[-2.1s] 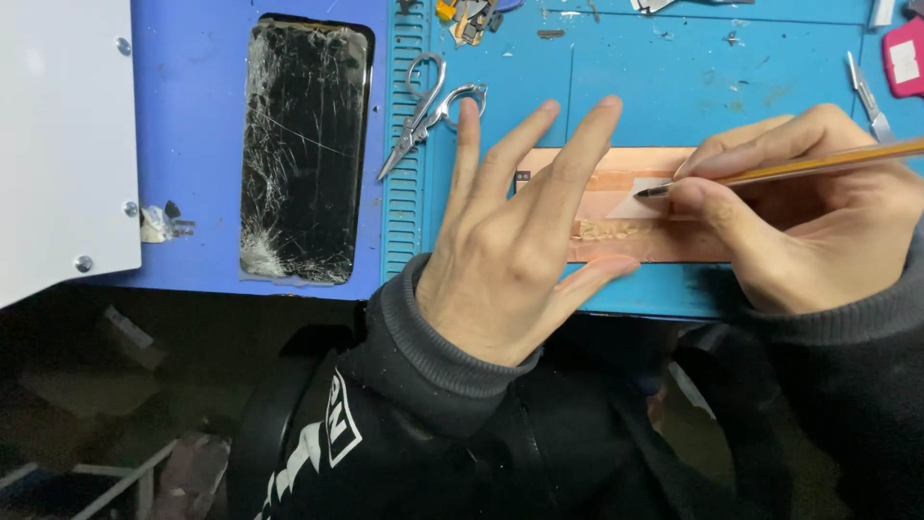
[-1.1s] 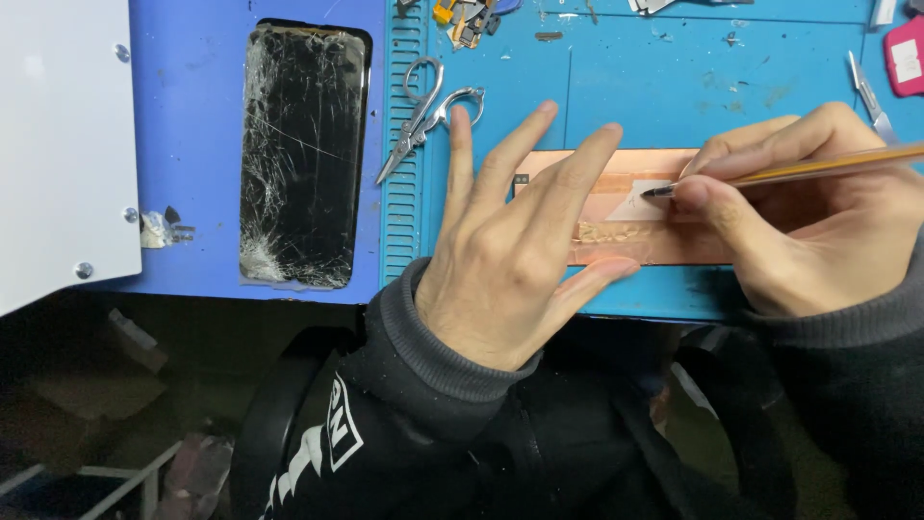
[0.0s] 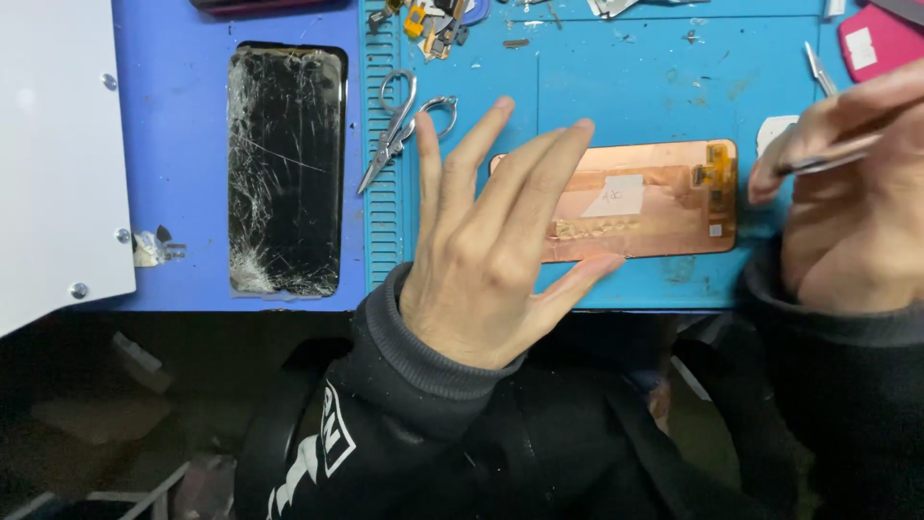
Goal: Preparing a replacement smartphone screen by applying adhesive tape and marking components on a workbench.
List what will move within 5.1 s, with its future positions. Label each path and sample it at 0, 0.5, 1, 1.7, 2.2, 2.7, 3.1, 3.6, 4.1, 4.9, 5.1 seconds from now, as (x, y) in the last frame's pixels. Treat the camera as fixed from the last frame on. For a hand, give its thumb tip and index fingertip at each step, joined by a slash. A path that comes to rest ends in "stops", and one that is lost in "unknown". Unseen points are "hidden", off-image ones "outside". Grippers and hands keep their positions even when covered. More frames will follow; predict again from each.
copper-backed replacement phone screen: (615, 201) (615, 201) (617, 208) (667, 157) (513, 156) (544, 148) (564, 130) (519, 117) (539, 127) (516, 127) (516, 135)
orange and clear ballpoint pen: (852, 153) (874, 155) hidden hidden (836, 141) stops
left hand: (607, 261)/(579, 127) (612, 264)/(582, 125) (609, 274)/(574, 152) (659, 319)/(620, 115) (455, 136)/(575, 116) (483, 136)/(605, 139) (537, 184)/(610, 142) (526, 215)/(542, 74) (578, 230)/(559, 45) (474, 150)/(567, 65) (462, 148)/(562, 73)
right hand: (884, 139)/(843, 157) (869, 219)/(853, 212) unknown

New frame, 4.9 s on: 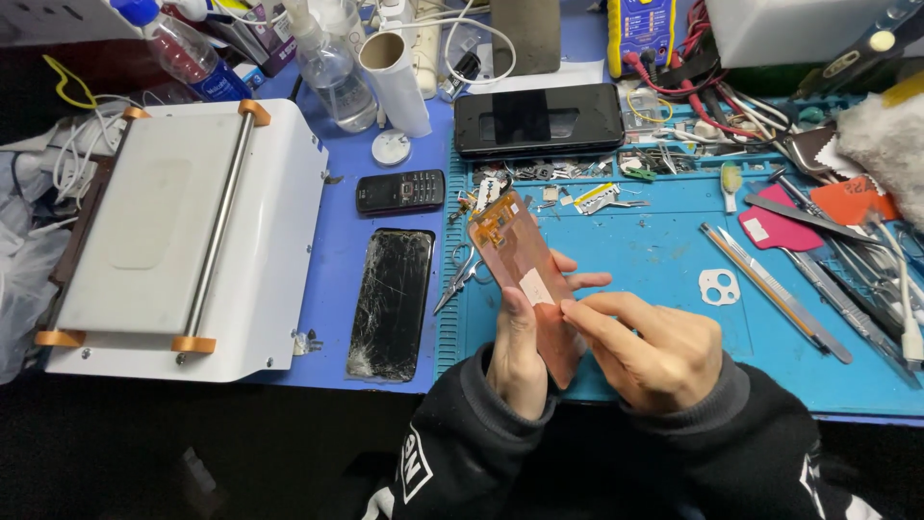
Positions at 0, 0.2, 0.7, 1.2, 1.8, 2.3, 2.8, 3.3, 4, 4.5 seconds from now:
copper-backed replacement phone screen: (531, 282) (533, 287) (514, 290) (531, 299) (527, 304) (536, 309) (530, 308) (509, 297) (530, 274) (530, 279)
left hand: (503, 292)/(557, 248) (497, 292)/(556, 252) (455, 294)/(538, 251) (544, 356)/(553, 274) (530, 358)/(534, 256) (552, 378)/(545, 258) (547, 380)/(538, 254) (467, 320)/(513, 231) (529, 315)/(533, 230) (519, 312)/(534, 232)
right hand: (593, 328)/(571, 302) (582, 338)/(573, 309) (593, 322)/(594, 304) (577, 325)/(581, 315) (580, 321)/(585, 316) (573, 319)/(584, 320) (570, 319)/(581, 318) (599, 308)/(607, 294) (569, 328)/(565, 308) (570, 329)/(575, 310)

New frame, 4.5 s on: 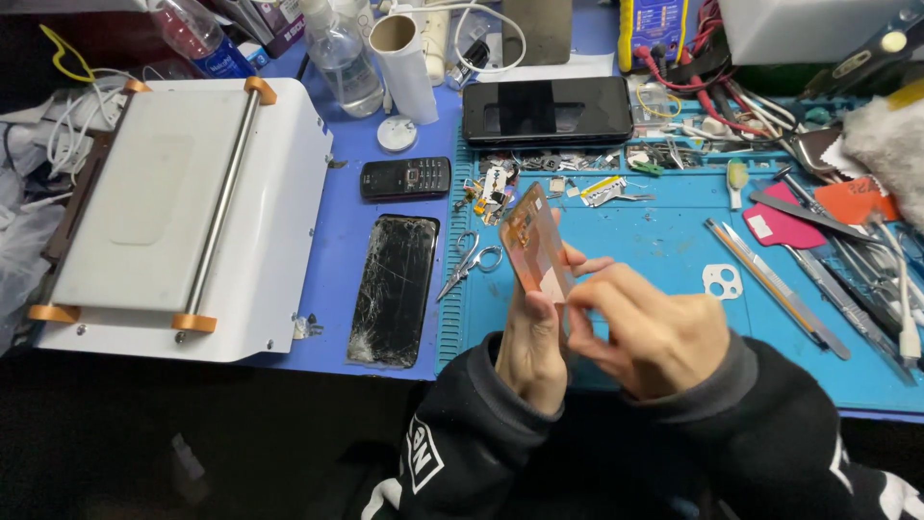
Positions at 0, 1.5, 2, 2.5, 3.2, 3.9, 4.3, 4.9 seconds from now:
copper-backed replacement phone screen: (540, 264) (528, 310) (508, 287) (524, 265) (529, 265) (526, 275) (525, 273) (540, 269)
left hand: (530, 299)/(544, 216) (561, 359)/(517, 252) (505, 304)/(499, 223) (498, 277)/(527, 222) (503, 272)/(541, 232) (489, 268)/(537, 226) (480, 269)/(535, 220) (506, 258)/(577, 263)
right hand: (577, 317)/(584, 298) (585, 308)/(601, 313) (596, 296)/(609, 299) (583, 303)/(560, 282) (592, 311)/(562, 282) (579, 316)/(580, 303) (589, 317)/(584, 288) (574, 320)/(576, 298)

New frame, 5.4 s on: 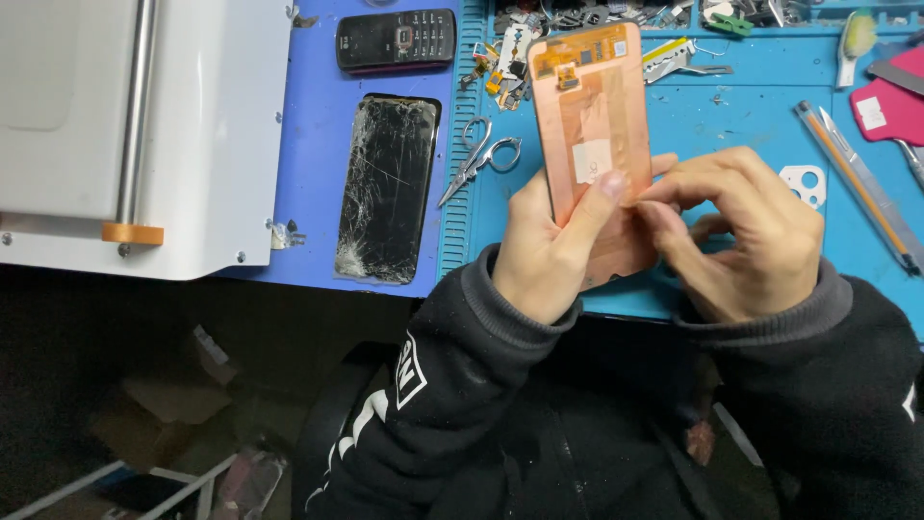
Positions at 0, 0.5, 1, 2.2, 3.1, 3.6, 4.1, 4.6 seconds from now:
copper-backed replacement phone screen: (595, 162) (602, 163) (619, 168) (626, 191) (627, 198) (638, 200) (642, 208) (630, 208)
left hand: (617, 178)/(642, 159) (618, 179)/(649, 167) (634, 196)/(646, 182) (632, 201)/(644, 186) (631, 196)/(665, 180) (642, 202)/(662, 199) (649, 210)/(656, 187) (632, 198)/(652, 174)
right hand: (655, 206)/(666, 182) (649, 206)/(647, 194) (661, 198)/(690, 192) (669, 210)/(675, 210) (644, 229)/(690, 148) (663, 208)/(666, 202) (694, 196)/(696, 192) (661, 231)/(701, 161)

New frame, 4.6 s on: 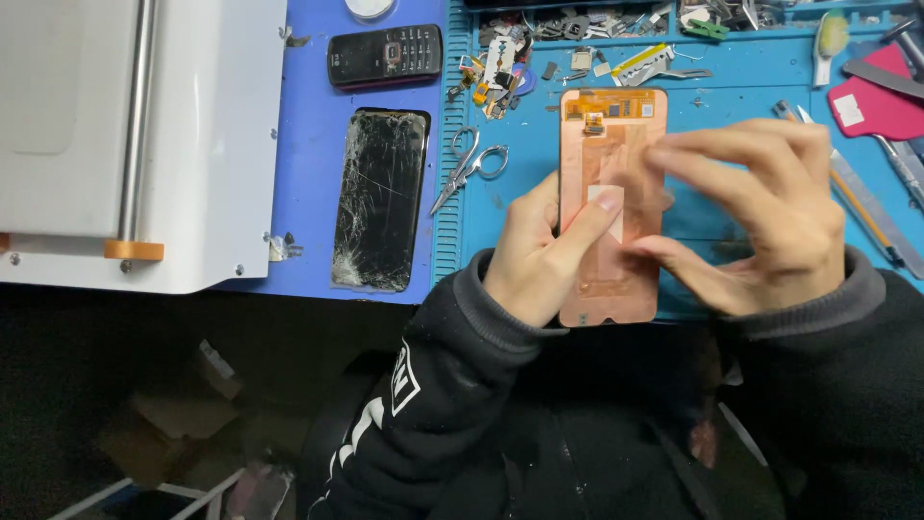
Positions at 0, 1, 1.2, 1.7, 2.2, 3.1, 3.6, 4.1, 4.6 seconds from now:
copper-backed replacement phone screen: (611, 209) (626, 226) (618, 229) (622, 232) (623, 254) (620, 260) (605, 275) (613, 273) (624, 271)
left hand: (612, 199)/(631, 175) (635, 226)/(639, 180) (628, 220)/(630, 164) (628, 214)/(635, 190) (635, 225)/(640, 181) (634, 229)/(640, 184) (637, 240)/(642, 177) (641, 246)/(647, 193) (650, 243)/(649, 180)
right hand: (641, 230)/(674, 160) (698, 167)/(714, 163) (688, 189)/(709, 150) (662, 203)/(656, 191) (678, 190)/(692, 182) (673, 205)/(675, 189) (681, 210)/(668, 199) (681, 183)/(671, 186) (724, 168)/(729, 165)

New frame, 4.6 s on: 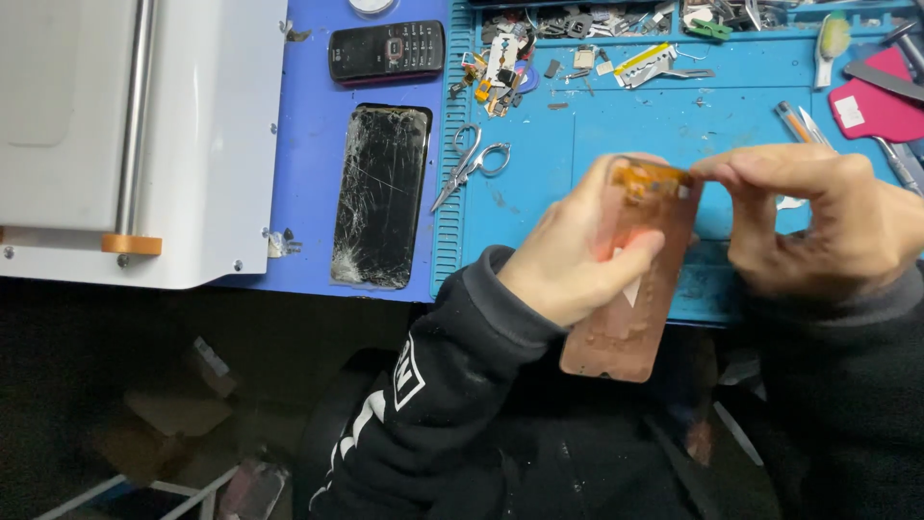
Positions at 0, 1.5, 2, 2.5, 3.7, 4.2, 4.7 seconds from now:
copper-backed replacement phone screen: (631, 270) (635, 256) (638, 253) (644, 247) (651, 275) (647, 273) (712, 183)
left hand: (658, 242)/(657, 179) (640, 226)/(645, 136) (644, 224)/(654, 144) (650, 224)/(655, 157) (667, 250)/(672, 176) (666, 249)/(676, 172) (641, 200)/(652, 144)

